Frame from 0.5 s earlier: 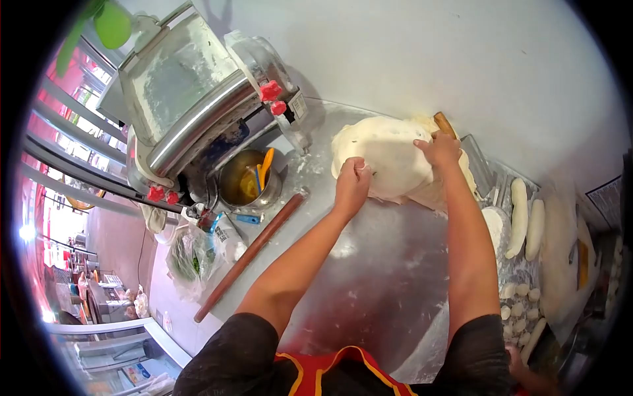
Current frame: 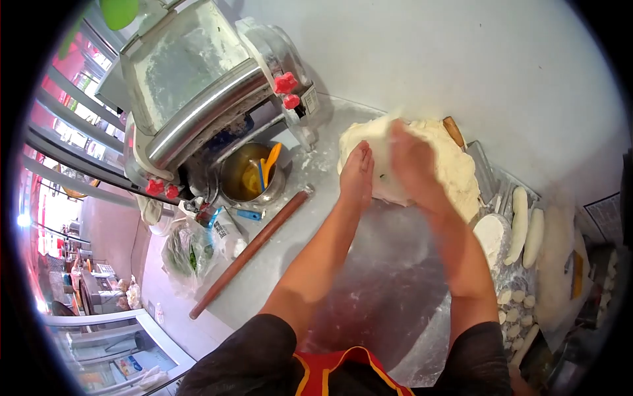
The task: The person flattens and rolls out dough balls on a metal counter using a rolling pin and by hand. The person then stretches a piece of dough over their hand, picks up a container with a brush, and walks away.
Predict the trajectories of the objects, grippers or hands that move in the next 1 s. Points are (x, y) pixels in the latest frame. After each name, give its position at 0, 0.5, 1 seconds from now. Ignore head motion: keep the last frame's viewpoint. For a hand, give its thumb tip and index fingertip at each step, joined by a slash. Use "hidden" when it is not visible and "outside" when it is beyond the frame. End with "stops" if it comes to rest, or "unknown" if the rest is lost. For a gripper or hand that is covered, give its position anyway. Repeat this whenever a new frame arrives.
flattened round dough sheet: (380, 160) (323, 193) (326, 195)
left hand: (358, 152)/(362, 143) (340, 176)/(337, 175) (336, 174)/(334, 174)
right hand: (388, 143)/(392, 142) (416, 140)/(435, 137) (423, 143)/(432, 144)

